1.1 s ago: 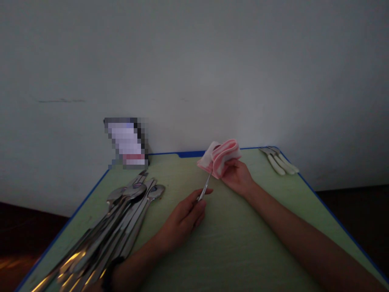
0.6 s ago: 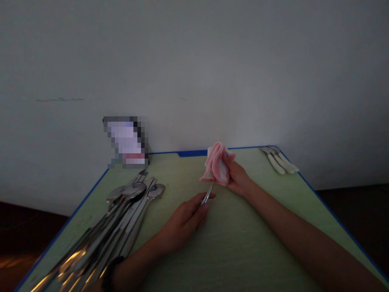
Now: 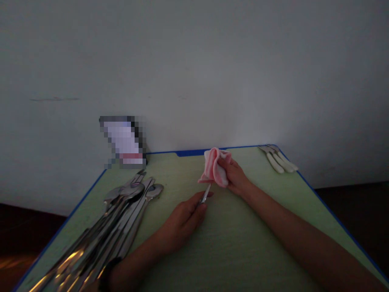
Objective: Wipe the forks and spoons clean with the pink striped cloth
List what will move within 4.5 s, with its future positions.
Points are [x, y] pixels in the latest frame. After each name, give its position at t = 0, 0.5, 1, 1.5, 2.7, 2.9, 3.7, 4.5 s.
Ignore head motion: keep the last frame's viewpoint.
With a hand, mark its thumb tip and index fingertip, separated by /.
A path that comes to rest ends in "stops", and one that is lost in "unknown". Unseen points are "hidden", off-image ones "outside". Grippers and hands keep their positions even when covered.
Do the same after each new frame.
pink and white striped cloth: [215, 167] [218, 163] [210, 168] [213, 168] [211, 176] stops
long slim steel spoon: [205, 195] [206, 195] [201, 188] [189, 179] [268, 168] [268, 168] [267, 171] [265, 174]
left hand: [206, 206]/[213, 196] [207, 207]/[214, 198] [202, 196]/[208, 190] [192, 189]/[199, 184] [211, 210]/[209, 223] [212, 211]/[208, 224] [210, 209]/[206, 221] [117, 214]/[110, 208]
right hand: [218, 158]/[215, 158] [228, 152]/[219, 163] [216, 159]/[211, 160] [216, 158]/[212, 161] [266, 168]/[270, 171] [266, 169]/[269, 172] [250, 163]/[254, 164] [202, 186]/[205, 186]

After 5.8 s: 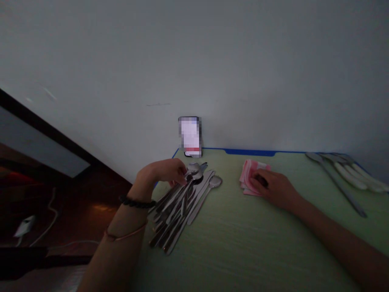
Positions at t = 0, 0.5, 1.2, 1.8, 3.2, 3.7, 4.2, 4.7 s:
steel spoon with wide bowl: hidden hidden hidden hidden [196, 196] [203, 198] [210, 202] [227, 183]
left hand: [185, 184]/[184, 183] [176, 181]/[175, 182] [177, 188]/[179, 186] [181, 194]/[180, 190] [201, 191]/[195, 193] [210, 190]/[203, 195] [218, 196]/[211, 201] [237, 174]/[233, 186]

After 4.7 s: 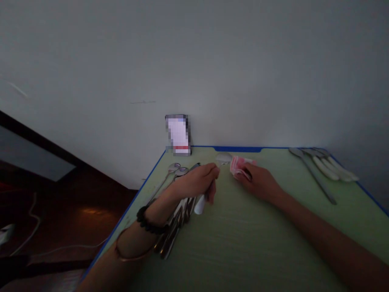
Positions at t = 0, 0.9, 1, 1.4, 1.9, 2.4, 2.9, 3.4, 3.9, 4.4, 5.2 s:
pink and white striped cloth: [241, 168] [253, 175] [253, 174] [247, 182] [240, 182] [240, 181] [250, 175] [247, 170] [250, 167] [246, 173] [252, 167]
steel spoon with wide bowl: [212, 180] [232, 194] [232, 193] [228, 195] [225, 195] [225, 194] [227, 195] [239, 203] [236, 195] [238, 198] [245, 196]
left hand: [222, 171]/[218, 183] [236, 188]/[240, 196] [235, 188]/[239, 197] [231, 187]/[234, 197] [227, 184]/[230, 194] [228, 183]/[230, 196] [230, 184]/[234, 194] [246, 195]/[250, 207] [241, 191]/[244, 196] [245, 194]/[246, 201] [247, 200]/[253, 200]
right hand: [239, 175]/[243, 175] [253, 174]/[261, 175] [254, 172]/[260, 176] [252, 174]/[255, 180] [243, 189]/[240, 182] [243, 193]/[240, 184] [264, 161]/[260, 159] [265, 160]/[258, 156] [267, 159]/[264, 153] [269, 159]/[258, 164] [267, 156]/[257, 160]

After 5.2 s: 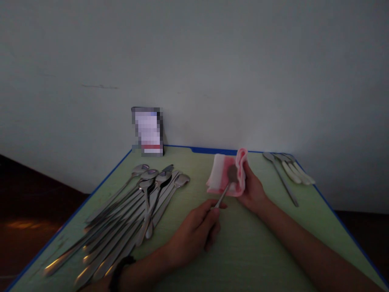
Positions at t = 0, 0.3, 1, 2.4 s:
pink and white striped cloth: [227, 173] [222, 175] [225, 175] [225, 183]
steel spoon with wide bowl: [218, 204] [211, 200] [214, 202] [216, 208]
left hand: [219, 209]/[226, 209] [213, 204]/[220, 202] [215, 205]/[222, 211] [219, 210]/[226, 214]
right hand: [243, 161]/[233, 165] [235, 167]/[228, 169] [240, 165]/[232, 167] [231, 171]/[228, 174]

